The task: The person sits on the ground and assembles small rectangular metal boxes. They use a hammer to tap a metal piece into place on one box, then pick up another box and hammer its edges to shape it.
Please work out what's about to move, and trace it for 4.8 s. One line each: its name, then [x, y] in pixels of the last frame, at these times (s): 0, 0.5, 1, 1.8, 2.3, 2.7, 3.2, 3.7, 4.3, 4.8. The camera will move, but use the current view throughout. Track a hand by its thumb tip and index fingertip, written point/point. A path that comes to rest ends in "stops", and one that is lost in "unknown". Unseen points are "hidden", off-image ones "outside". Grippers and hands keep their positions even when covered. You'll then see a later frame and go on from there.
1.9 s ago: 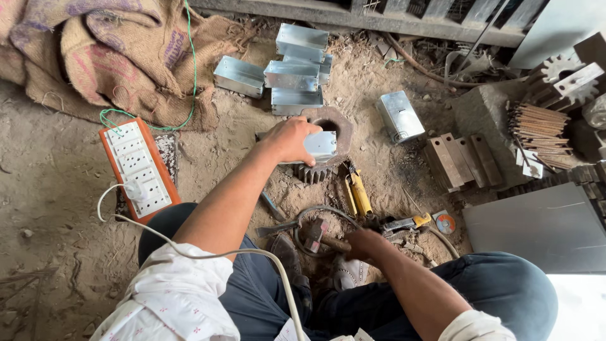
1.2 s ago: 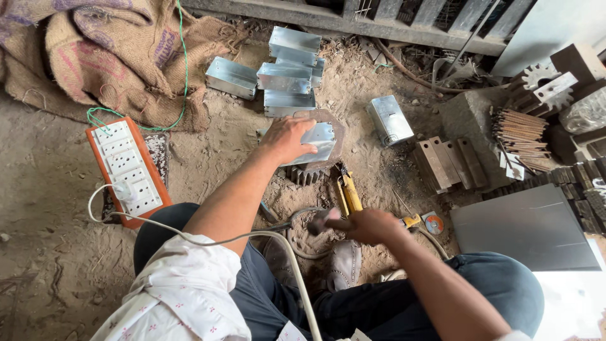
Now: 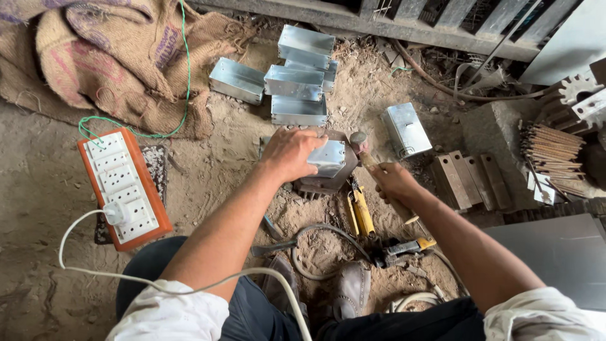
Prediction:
wooden-handled hammer: [376, 170] [397, 162] [381, 185] [375, 184] [381, 174] [380, 168] [380, 167] [411, 163] [413, 174] [388, 177]
rectangular sheet-metal box: [308, 156] [317, 160] [318, 162] [318, 161] [317, 163] [317, 162] [316, 162] [313, 166] [327, 147] [328, 148]
left hand: [311, 169]/[322, 142] [322, 180]/[331, 146] [326, 179]/[338, 144] [324, 180]/[339, 146] [323, 182]/[336, 149] [322, 182]/[336, 149] [320, 182]/[333, 151] [324, 181]/[323, 152] [346, 169]/[333, 166] [345, 174]/[332, 170]
right hand: [374, 169]/[374, 176] [395, 170]/[393, 173] [378, 192]/[377, 205] [368, 190]/[370, 202] [373, 181]/[372, 197] [374, 174]/[375, 189] [374, 171]/[375, 188] [403, 169]/[396, 183] [405, 186]/[397, 192] [388, 183]/[383, 202]

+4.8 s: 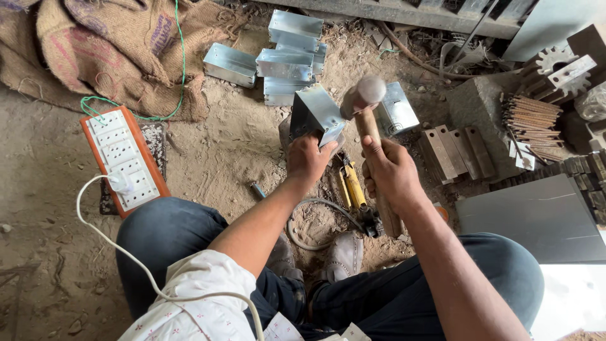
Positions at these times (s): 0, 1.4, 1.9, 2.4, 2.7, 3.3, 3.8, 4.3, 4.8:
wooden-handled hammer: [369, 133] [364, 140] [373, 136] [382, 127] [371, 138] [369, 135] [356, 147] [349, 151] [354, 154]
right hand: [369, 137]/[366, 157] [361, 147]/[358, 164] [369, 139]/[365, 160] [375, 136]/[371, 158] [371, 141]/[366, 161] [362, 147]/[359, 166] [351, 152]/[350, 173] [348, 155]/[347, 174] [349, 160]/[352, 178]

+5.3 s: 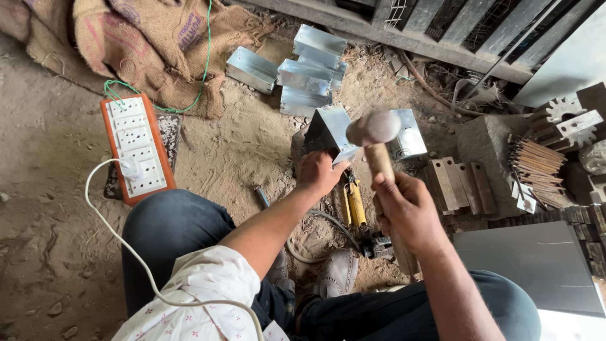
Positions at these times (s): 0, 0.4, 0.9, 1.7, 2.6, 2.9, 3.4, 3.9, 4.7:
wooden-handled hammer: [382, 168] [382, 166] [388, 164] [402, 162] [430, 159] [424, 157] [408, 155] [377, 166] [413, 158]
rectangular sheet-metal box: [329, 136] [329, 136] [331, 136] [334, 143] [359, 148] [349, 132] [337, 137] [331, 136] [345, 150]
left hand: [343, 162]/[338, 159] [345, 163]/[340, 157] [345, 162]/[340, 156] [352, 159]/[346, 159] [377, 163]/[369, 155] [365, 157]/[347, 147] [353, 161]/[348, 162] [352, 159]/[346, 163] [325, 147]/[330, 154]
right hand: [376, 179]/[372, 195] [377, 176]/[373, 192] [380, 176]/[377, 192] [400, 166]/[390, 182] [430, 161]/[416, 177] [422, 161]/[410, 177] [397, 162]/[389, 180] [377, 170]/[373, 187] [408, 161]/[398, 178]

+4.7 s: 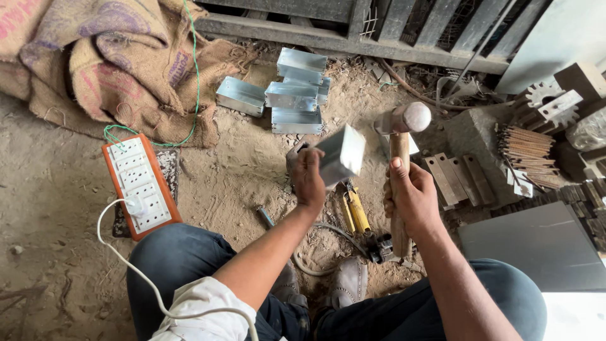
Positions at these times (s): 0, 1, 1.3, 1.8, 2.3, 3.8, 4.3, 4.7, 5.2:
wooden-handled hammer: [400, 157] [458, 149] [460, 143] [453, 154] [384, 161] [374, 166] [354, 176] [352, 176] [354, 170]
rectangular sheet-metal box: [336, 157] [337, 208] [337, 208] [348, 142] [319, 141] stops
left hand: [316, 156]/[322, 162] [335, 238]/[330, 227] [343, 219]/[345, 221] [342, 168]/[340, 167] [325, 163]/[320, 164] [327, 166]/[325, 159] stops
right hand: [395, 161]/[388, 178] [461, 148]/[441, 168] [462, 147]/[441, 165] [455, 156]/[434, 173] [384, 167]/[377, 183] [368, 172]/[366, 189] [353, 180]/[353, 198] [351, 182]/[349, 194] [350, 180]/[349, 195]

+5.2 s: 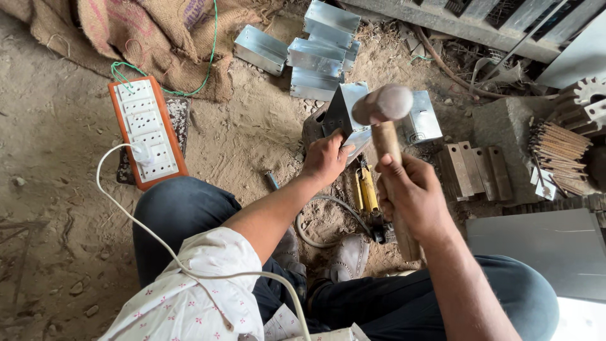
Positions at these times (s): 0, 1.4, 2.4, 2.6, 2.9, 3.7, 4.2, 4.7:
wooden-handled hammer: [387, 150] [397, 153] [400, 150] [406, 146] [392, 151] [449, 143] [441, 147] [416, 153]
rectangular sheet-metal box: [347, 119] [348, 120] [350, 119] [350, 119] [350, 119] [380, 131] [395, 132] [375, 151]
left hand: [351, 143]/[349, 134] [351, 141]/[346, 136] [349, 143]/[347, 139] [350, 144]/[346, 138] [351, 144]/[346, 138] [378, 146]/[379, 138] [392, 142]/[388, 142] [394, 150]/[392, 145]
right hand: [382, 159]/[377, 175] [393, 160]/[386, 175] [403, 153]/[395, 171] [397, 153]/[391, 171] [386, 157]/[379, 175] [450, 146]/[430, 165] [444, 149]/[425, 166] [383, 173]/[400, 158]

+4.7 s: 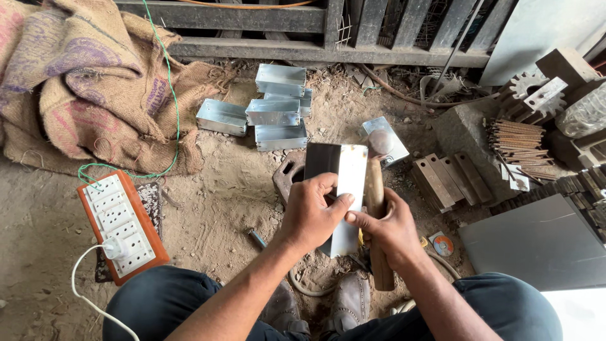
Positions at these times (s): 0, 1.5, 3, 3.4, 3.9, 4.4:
wooden-handled hammer: [376, 189] [394, 189] [408, 175] [406, 173] [367, 187] [369, 184]
rectangular sheet-metal box: [336, 197] [354, 196] [335, 160] [327, 156] [311, 164] [313, 164]
left hand: [350, 195]/[349, 191] [329, 194]/[357, 205] [343, 187]/[301, 135] [338, 179]/[294, 133] [326, 191]/[281, 150] [327, 191]/[284, 150]
right hand: [348, 217]/[365, 194] [386, 210]/[371, 182] [397, 185]/[398, 186] [395, 185]/[396, 184] [364, 199]/[364, 201] [364, 194]/[361, 197]

